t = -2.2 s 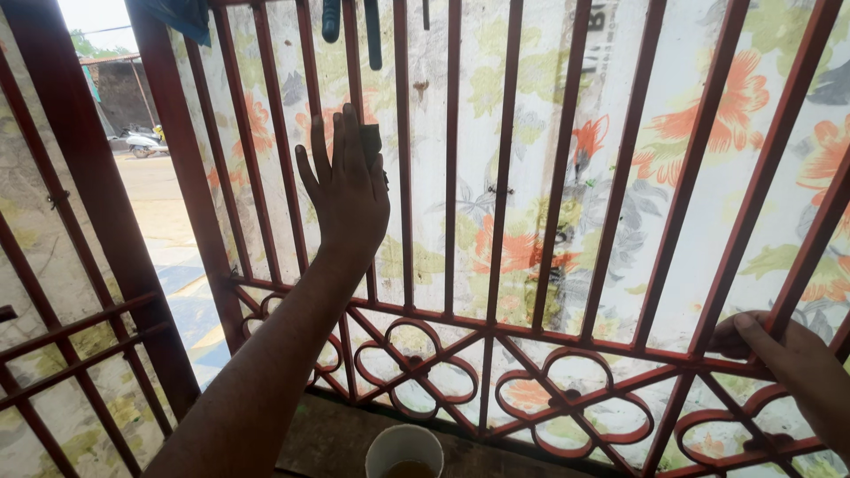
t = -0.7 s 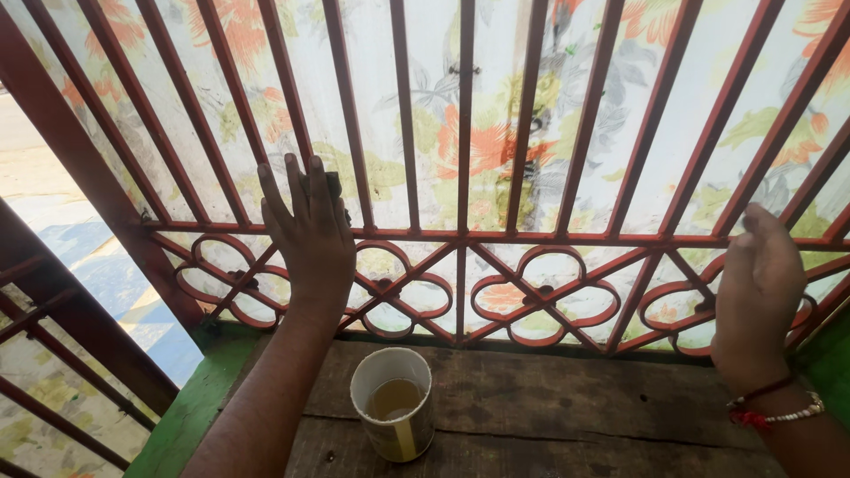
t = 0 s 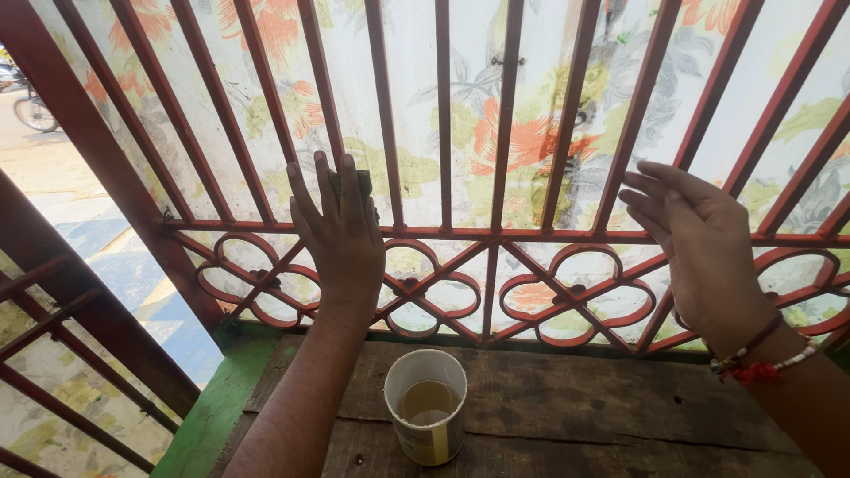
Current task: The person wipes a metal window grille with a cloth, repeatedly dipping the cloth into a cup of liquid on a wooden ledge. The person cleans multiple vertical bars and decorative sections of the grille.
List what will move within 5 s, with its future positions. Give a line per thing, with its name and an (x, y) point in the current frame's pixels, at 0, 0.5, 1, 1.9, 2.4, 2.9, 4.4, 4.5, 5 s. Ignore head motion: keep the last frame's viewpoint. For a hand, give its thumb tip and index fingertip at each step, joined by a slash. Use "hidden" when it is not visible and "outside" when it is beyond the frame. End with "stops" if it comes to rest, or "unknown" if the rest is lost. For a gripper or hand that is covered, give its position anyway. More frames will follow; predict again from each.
dark folded cloth: (361, 190) (363, 194) (367, 195) (331, 112) (335, 38) (360, 190) (361, 202) (349, 214) outside
left hand: (365, 200)/(345, 157) (365, 205)/(345, 163) (367, 207)/(348, 166) (336, 118)/(285, 66) (340, 67)/outside (361, 202)/(336, 156) (359, 217)/(352, 168) (345, 214)/(329, 168) outside
right hand: (668, 190)/(643, 168) (605, 219)/(603, 166) (583, 206)/(563, 197) (583, 203)/(564, 202) (582, 201)/(562, 203) (584, 192)/(560, 205) stops

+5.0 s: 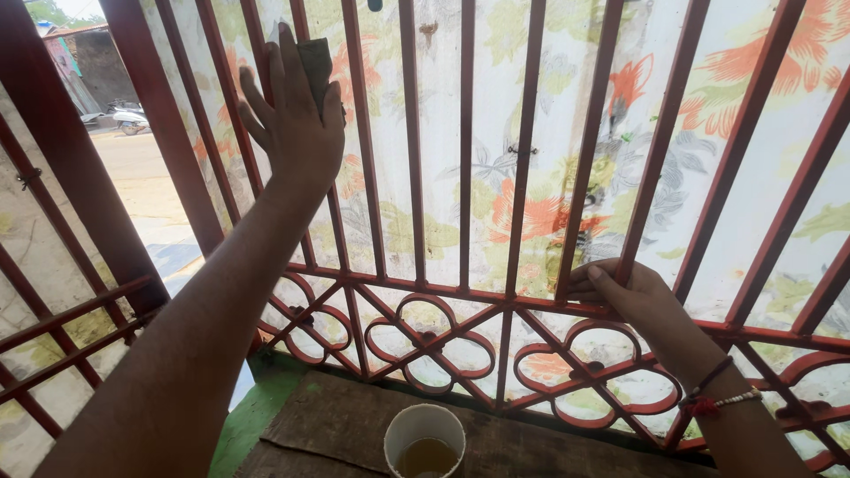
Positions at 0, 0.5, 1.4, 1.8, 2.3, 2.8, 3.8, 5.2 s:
dark folded cloth: (315, 72) (340, 184) (324, 122) (337, 216) (320, 190) (337, 158) (327, 102) (293, 116)
left hand: (332, 87)/(286, 33) (348, 200)/(317, 158) (337, 124)/(292, 78) (347, 229)/(315, 187) (326, 193)/(285, 154) (352, 177)/(319, 130) (340, 125)/(304, 73) (310, 143)/(267, 95)

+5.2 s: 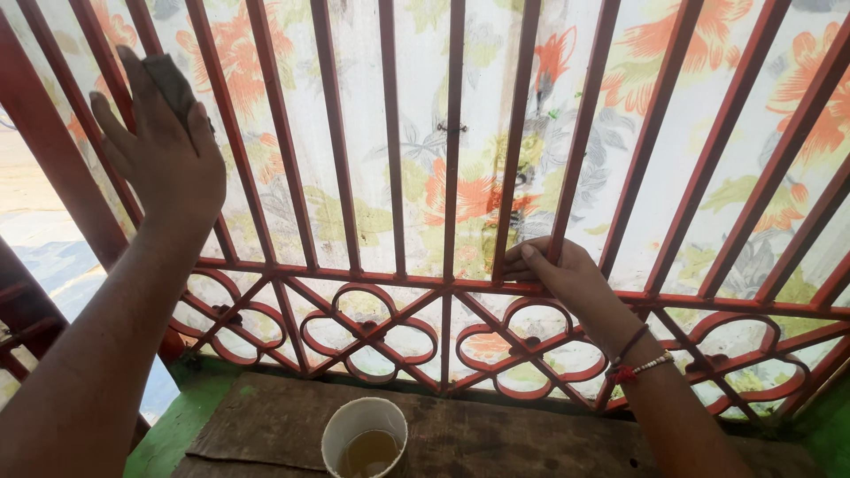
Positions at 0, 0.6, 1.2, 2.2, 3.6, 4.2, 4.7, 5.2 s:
dark folded cloth: (170, 88) (212, 237) (161, 112) (86, 79) (107, 108) (155, 239) (55, 121) (99, 213)
left hand: (199, 120)/(130, 60) (225, 250)/(172, 209) (194, 137)/(109, 82) (116, 106)/(12, 43) (138, 137)/(53, 95) (175, 256)/(107, 219) (88, 148)/(2, 102) (130, 233)/(52, 192)

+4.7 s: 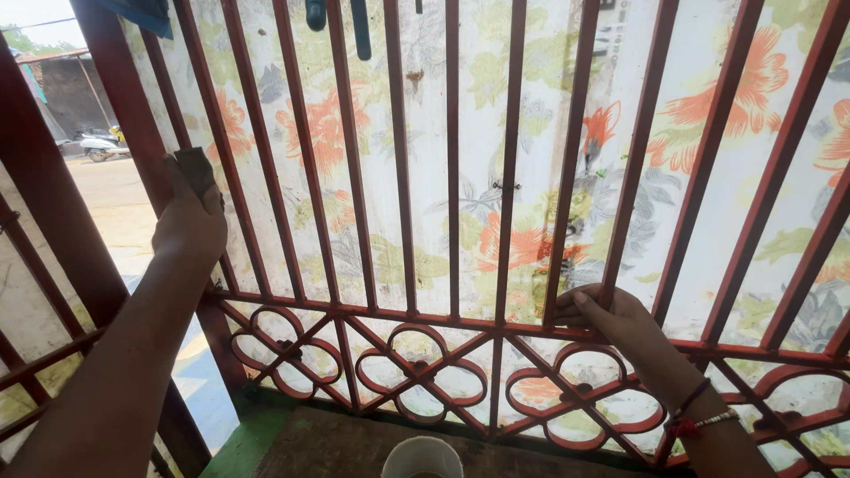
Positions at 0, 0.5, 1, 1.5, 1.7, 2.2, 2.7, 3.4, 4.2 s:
dark folded cloth: (194, 173) (214, 245) (199, 206) (208, 222) (220, 259) (293, 347) (361, 450) outside outside
white cup with yellow label: (422, 463) (422, 463) (422, 463) (422, 463) (422, 463) (422, 463) (422, 463) (422, 463) outside
left hand: (213, 194)/(161, 159) (234, 262)/(185, 228) (214, 219)/(171, 191) (225, 240)/(185, 203) (230, 278)/(199, 246) (295, 353)/(281, 324) (353, 461)/(361, 422) outside/(369, 468) outside
right hand: (577, 295)/(562, 305) (574, 296)/(559, 305) (575, 295)/(559, 305) (573, 295)/(558, 303) (575, 295)/(560, 304) (581, 307)/(573, 298) (593, 349)/(599, 306) outside outside

